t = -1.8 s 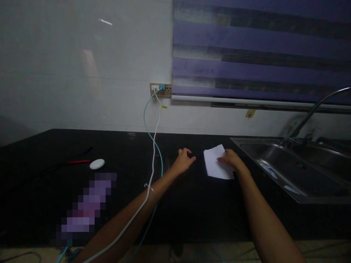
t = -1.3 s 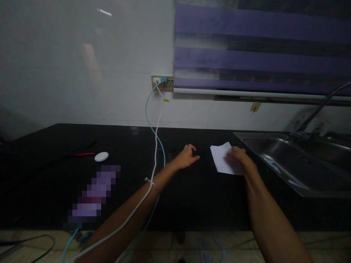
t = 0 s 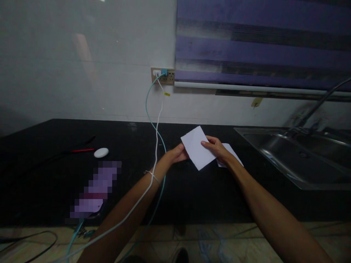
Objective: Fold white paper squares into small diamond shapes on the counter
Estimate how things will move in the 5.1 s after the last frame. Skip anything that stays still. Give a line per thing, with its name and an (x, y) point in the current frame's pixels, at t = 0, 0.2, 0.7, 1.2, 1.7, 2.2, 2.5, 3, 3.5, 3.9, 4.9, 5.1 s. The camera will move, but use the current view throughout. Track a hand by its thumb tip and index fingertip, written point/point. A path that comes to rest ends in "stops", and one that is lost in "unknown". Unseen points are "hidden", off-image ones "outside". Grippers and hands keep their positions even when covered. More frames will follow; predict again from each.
single white paper square: (198, 148) (196, 150) (195, 144) (197, 145) (195, 145) (195, 143) (194, 143) (195, 144) (195, 142) (196, 141) (200, 140) (197, 143)
left hand: (192, 138)/(199, 144) (193, 139)/(200, 145) (198, 140)/(200, 140) (200, 142)/(200, 143) (200, 144)/(199, 142) (198, 144)/(198, 145) (198, 144)/(198, 145) (198, 147)/(197, 147) (199, 145)/(196, 149) (198, 144)/(190, 154) (197, 147)/(191, 156) (197, 148)/(192, 155)
right hand: (202, 143)/(199, 139) (201, 145)/(197, 141) (206, 134)/(201, 138) (200, 140)/(198, 141) (199, 141)/(198, 143) (201, 139)/(200, 143) (200, 139)/(200, 145) (201, 139)/(200, 145) (199, 142)/(200, 147) (200, 142)/(201, 147) (204, 140)/(206, 146) (202, 143)/(205, 148)

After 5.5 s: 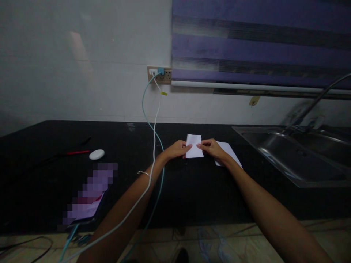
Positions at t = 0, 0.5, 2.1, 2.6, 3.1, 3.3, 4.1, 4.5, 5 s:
left hand: (194, 146)/(189, 154) (194, 144)/(186, 156) (191, 145)/(190, 149) (189, 147)/(190, 147) (194, 142)/(191, 155) (195, 145)/(193, 156) (190, 147)/(192, 144) (186, 143)/(189, 141) (193, 143)/(194, 149)
right hand: (198, 145)/(200, 150) (198, 145)/(200, 150) (197, 145)/(200, 150) (198, 144)/(197, 141) (198, 144)/(195, 143) (197, 145)/(195, 141) stops

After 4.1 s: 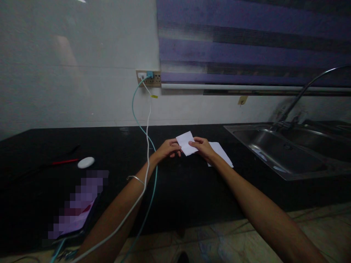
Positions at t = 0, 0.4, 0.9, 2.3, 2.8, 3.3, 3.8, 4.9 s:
single white paper square: (186, 143) (185, 146) (186, 148) (184, 149) (185, 149) (185, 149) (185, 152) (188, 147)
left hand: (183, 148)/(185, 145) (178, 145)/(181, 142) (185, 144)/(187, 151) (184, 144)/(181, 150) (186, 146)/(181, 151) (185, 146)/(180, 151) (186, 146)/(186, 152) (186, 145)/(179, 156)
right hand: (190, 143)/(188, 142) (190, 144)/(187, 139) (190, 143)/(187, 140) (187, 144)/(188, 149) (187, 144)/(188, 148) (187, 143)/(187, 148) (187, 145)/(187, 150) (191, 140)/(191, 146)

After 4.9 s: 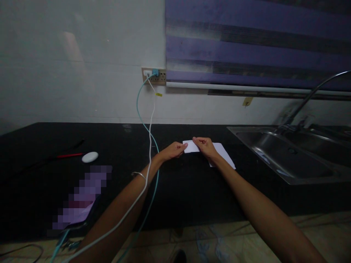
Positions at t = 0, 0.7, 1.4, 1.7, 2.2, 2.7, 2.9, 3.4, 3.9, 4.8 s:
left hand: (189, 144)/(181, 155) (186, 143)/(184, 148) (185, 142)/(181, 145) (185, 144)/(187, 140) (185, 143)/(188, 141) stops
right hand: (194, 139)/(194, 145) (193, 140)/(192, 146) (184, 153)/(187, 148) (185, 152)/(185, 148) (183, 153)/(185, 148) (183, 154)/(183, 149) (186, 149)/(183, 149) (190, 144)/(188, 145) (192, 141)/(191, 141) (192, 140)/(191, 140)

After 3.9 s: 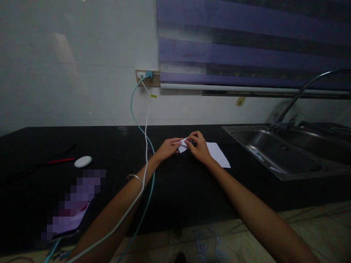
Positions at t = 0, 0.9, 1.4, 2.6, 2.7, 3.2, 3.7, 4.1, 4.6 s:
left hand: (183, 143)/(185, 140) (183, 142)/(185, 142) (181, 141)/(184, 140) (179, 137)/(182, 136) (179, 138)/(182, 137) (181, 142)/(179, 149) (181, 140)/(182, 140) (180, 142)/(179, 140) (181, 145)/(181, 145)
right hand: (187, 141)/(186, 141) (187, 141)/(186, 141) (186, 139)/(189, 135) (186, 141)/(186, 142) (186, 141)/(187, 143) (185, 142)/(185, 143) (186, 142)/(185, 143) (192, 140)/(186, 135) (186, 142)/(184, 138)

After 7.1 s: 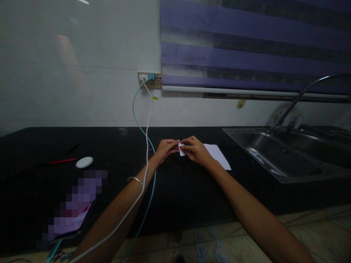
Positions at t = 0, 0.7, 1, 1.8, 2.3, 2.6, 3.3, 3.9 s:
left hand: (179, 141)/(180, 144) (181, 141)/(180, 144) (182, 143)/(182, 145) (186, 147)/(186, 150) (185, 146)/(185, 150) (185, 146)/(187, 150) (182, 142)/(181, 150) (183, 144)/(182, 154)
right hand: (185, 150)/(178, 149) (182, 152)/(178, 147) (185, 143)/(186, 145) (185, 143)/(185, 147) (186, 143)/(184, 148) (186, 143)/(184, 146) (183, 147)/(182, 151) (183, 147)/(184, 149)

